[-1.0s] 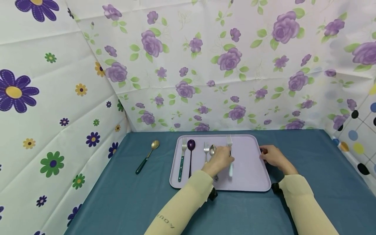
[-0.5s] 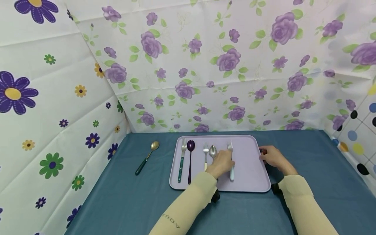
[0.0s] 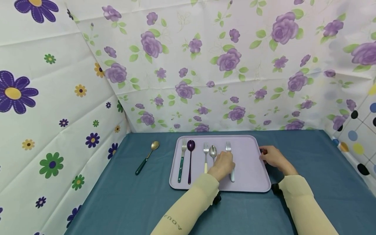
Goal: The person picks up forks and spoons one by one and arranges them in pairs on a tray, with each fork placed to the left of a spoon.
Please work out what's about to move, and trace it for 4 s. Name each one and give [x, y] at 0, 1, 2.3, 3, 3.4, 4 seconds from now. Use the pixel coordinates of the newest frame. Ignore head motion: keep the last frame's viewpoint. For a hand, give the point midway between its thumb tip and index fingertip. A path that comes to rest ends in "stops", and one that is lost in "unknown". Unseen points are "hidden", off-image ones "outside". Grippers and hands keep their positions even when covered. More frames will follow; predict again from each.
left hand: [228, 163] [229, 163] [220, 149] [209, 146] [204, 146] [193, 142]

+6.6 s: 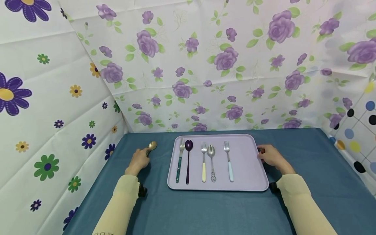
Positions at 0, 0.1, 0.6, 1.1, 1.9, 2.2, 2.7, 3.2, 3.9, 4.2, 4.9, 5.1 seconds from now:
gold spoon with green handle: [145, 157] [145, 157] [145, 157] [146, 158] [151, 155] [155, 153] [164, 151] [168, 150] [180, 148] [182, 148] [186, 150] [188, 150]
left hand: [147, 153] [147, 153] [147, 154] [150, 153] [154, 150] [158, 148] [166, 146] [171, 144] [181, 143] [184, 144] [188, 145] [190, 146]

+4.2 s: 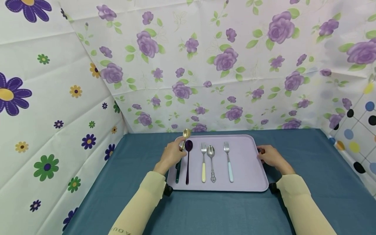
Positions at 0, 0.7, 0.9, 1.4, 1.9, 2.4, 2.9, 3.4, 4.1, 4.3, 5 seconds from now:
gold spoon with green handle: [182, 149] [186, 150] [188, 151] [195, 151] [201, 151] [204, 151] [212, 152] [213, 153] [225, 155] [226, 156] [233, 157]
left hand: [184, 144] [188, 146] [190, 146] [197, 146] [202, 147] [206, 147] [214, 148] [215, 148] [224, 149] [225, 150] [231, 150]

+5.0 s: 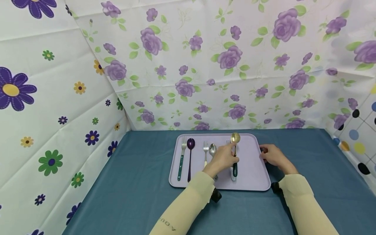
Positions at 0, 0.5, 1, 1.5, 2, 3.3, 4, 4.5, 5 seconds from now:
gold spoon with green handle: [235, 155] [239, 156] [240, 158] stops
left hand: [233, 149] [237, 152] [238, 154] [238, 159] [237, 162] [238, 160] [231, 149] [211, 137] [204, 130]
right hand: [256, 150] [256, 150] [256, 150] [256, 150] [256, 150] [256, 150] [256, 147] [234, 134] [219, 127]

